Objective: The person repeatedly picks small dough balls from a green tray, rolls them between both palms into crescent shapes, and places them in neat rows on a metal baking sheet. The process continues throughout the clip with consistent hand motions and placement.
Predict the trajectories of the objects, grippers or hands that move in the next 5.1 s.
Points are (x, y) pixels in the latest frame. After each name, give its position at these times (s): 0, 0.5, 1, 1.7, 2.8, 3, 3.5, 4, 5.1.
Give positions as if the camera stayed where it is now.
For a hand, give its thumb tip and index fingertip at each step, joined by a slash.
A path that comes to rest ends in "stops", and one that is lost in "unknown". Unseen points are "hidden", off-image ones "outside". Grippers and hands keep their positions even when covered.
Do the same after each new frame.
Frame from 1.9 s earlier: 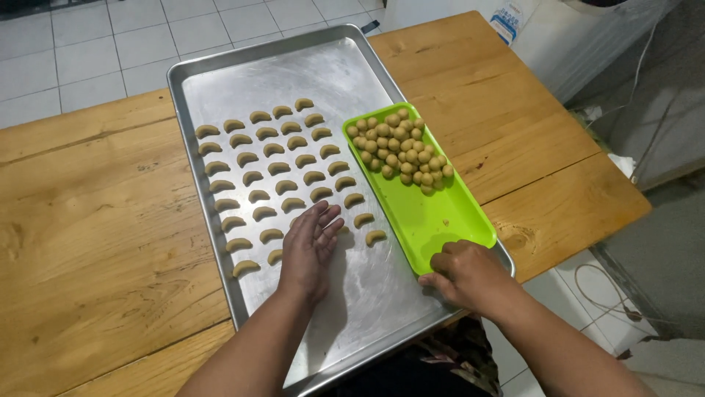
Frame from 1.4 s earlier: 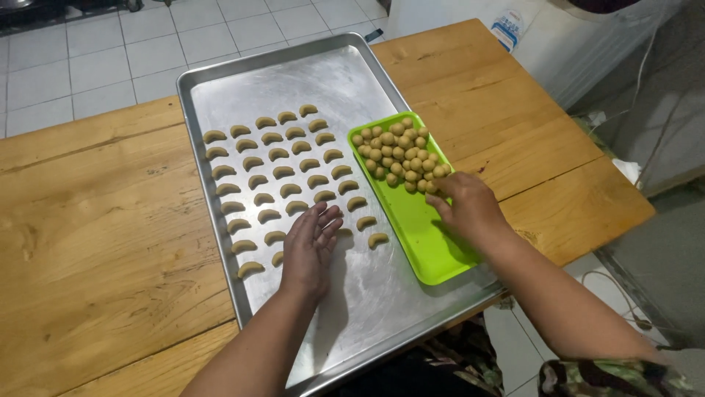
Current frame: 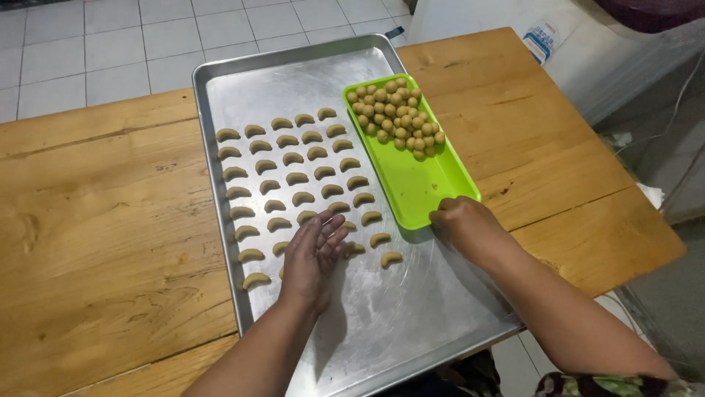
left hand: (316, 220)/(331, 211) (316, 215)/(331, 210) (311, 215)/(325, 206) (308, 355)/(264, 233) (256, 255)/(332, 224) (282, 378)/(293, 240) (252, 260)/(332, 238) (258, 321)/(337, 224) (251, 262)/(330, 198)
right hand: (448, 220)/(440, 230) (427, 211)/(429, 201) (419, 135)/(419, 127) (313, 295)/(293, 223) (303, 351)/(301, 250) (303, 346)/(306, 227) (305, 376)/(296, 263) (311, 306)/(334, 196) (310, 261)/(329, 200)

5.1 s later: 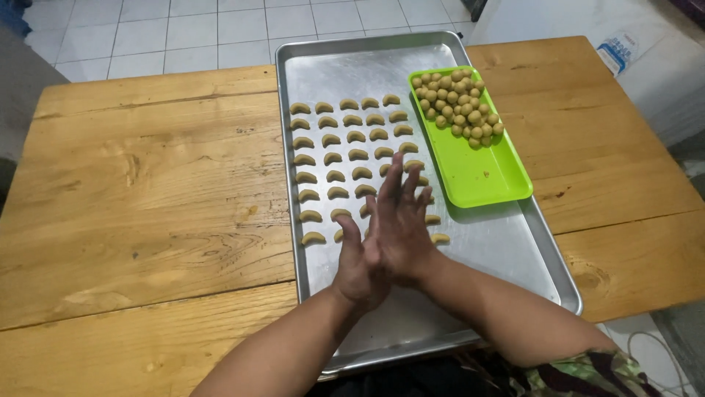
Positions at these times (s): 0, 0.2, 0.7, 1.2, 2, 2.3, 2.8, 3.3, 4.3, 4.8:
small dough piece: hidden hidden hidden hidden (370, 255) (365, 264) (337, 246) (314, 258) stops
left hand: (331, 203)/(401, 163) (347, 303)/(369, 208) (321, 216)/(398, 167) (320, 213)/(399, 167) (311, 213)/(372, 189) (329, 214)/(350, 173) (254, 203)/(297, 175) (259, 181)/(284, 170) (268, 191)/(282, 183) (430, 226)/(440, 229)
right hand: (367, 224)/(396, 166) (362, 322)/(368, 212) (365, 273)/(387, 175) (356, 327)/(365, 215) (365, 274)/(365, 247) (367, 272)/(360, 255) (340, 247)/(335, 235) (317, 261)/(319, 250) (340, 260)/(344, 241) (475, 142)/(482, 120)

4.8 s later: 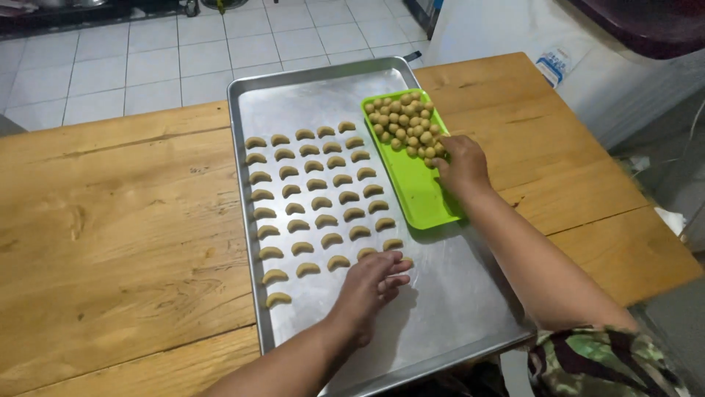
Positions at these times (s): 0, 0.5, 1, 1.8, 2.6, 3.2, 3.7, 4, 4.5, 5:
handful of dough balls: (432, 152) (432, 152) (416, 155) (397, 270) (331, 354) (331, 354) (331, 354) hidden hidden hidden
left hand: (391, 253)/(403, 255) (385, 254)/(393, 250) (383, 255)/(389, 248) (281, 285)/(295, 265) (201, 297)/(218, 284) (201, 307)/(214, 281) (264, 257)/(318, 234) (300, 232)/(367, 234) (324, 252)/(401, 271) (321, 252)/(380, 254)
right hand: (435, 162)/(439, 140) (407, 162)/(431, 125) (404, 160)/(421, 133) (392, 273)/(378, 256) (355, 304)/(350, 299) (334, 320)/(329, 308) (285, 318)/(280, 305) (301, 385)/(274, 264) (325, 293)/(347, 219) outside/(315, 296)

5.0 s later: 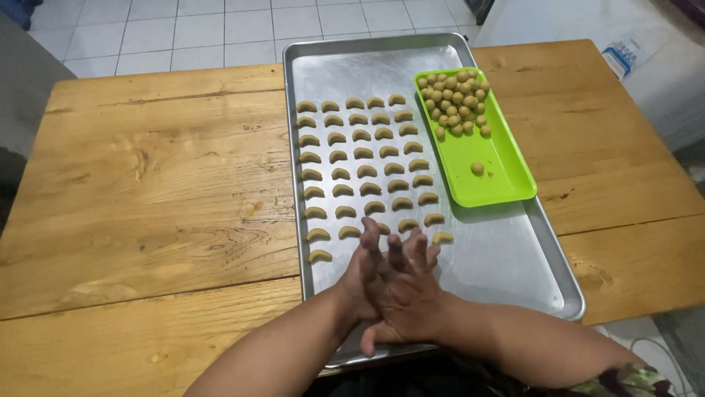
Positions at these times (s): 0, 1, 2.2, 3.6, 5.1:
left hand: (365, 219)/(421, 230) (367, 208)/(445, 242) (357, 220)/(429, 208) (343, 224)/(432, 212) (378, 231)/(373, 198)
right hand: (364, 356)/(365, 255) (357, 357)/(359, 255) (391, 270)/(429, 187) (383, 286)/(415, 191) (392, 259)/(388, 250)

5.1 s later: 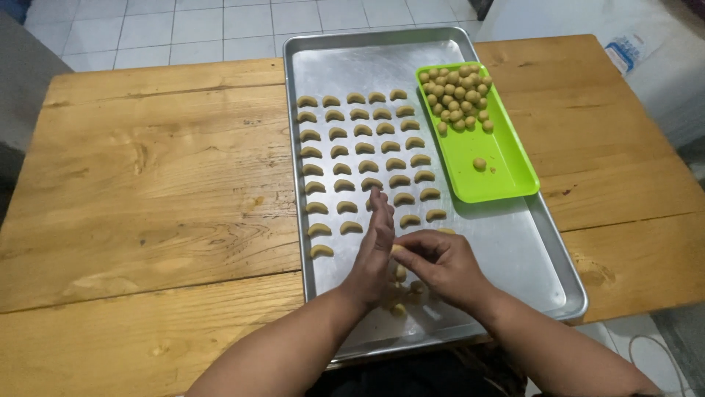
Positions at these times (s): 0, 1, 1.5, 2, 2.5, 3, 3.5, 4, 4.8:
small dough piece: (397, 249) (322, 272) stops
left hand: (378, 223)/(372, 191) (264, 161)/(295, 156) (268, 161)/(298, 157) (285, 164)/(320, 158) (373, 201)/(436, 219) (350, 208)/(412, 208) (357, 212)/(435, 204) (365, 212)/(431, 219) (353, 209)/(418, 224)
right hand: (393, 250)/(388, 242) (328, 273)/(329, 268) (341, 269)/(341, 257) (373, 281)/(370, 267) (390, 262)/(372, 186) (371, 355)/(370, 244) (390, 273)/(421, 175) (365, 349)/(376, 235) (376, 338)/(387, 231)

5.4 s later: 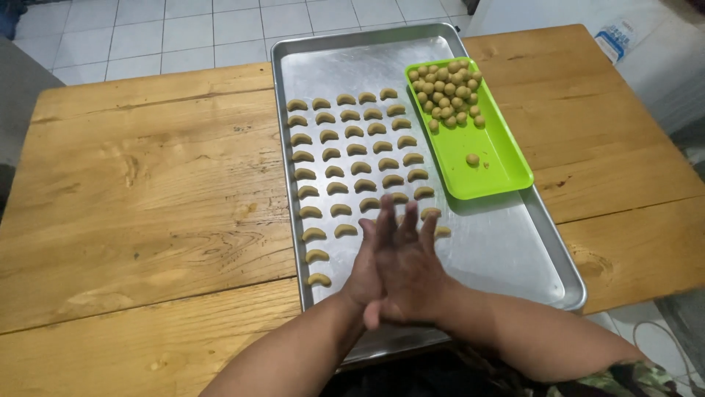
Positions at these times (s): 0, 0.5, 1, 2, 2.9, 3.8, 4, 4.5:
small dough piece: hidden hidden hidden hidden hidden (395, 269) (393, 260) (358, 295)
left hand: (357, 219)/(415, 227) (349, 217)/(409, 222) (348, 218)/(434, 214) (339, 247)/(429, 217) (336, 227)/(422, 214) (363, 218)/(385, 188) (375, 223)/(380, 198) (225, 187)/(275, 160)
right hand: (360, 333)/(381, 212) (373, 342)/(380, 231) (382, 287)/(409, 183) (378, 278)/(408, 189) (364, 324)/(381, 210) (405, 282)/(394, 260) (397, 264)/(389, 255) (364, 299)/(361, 283)

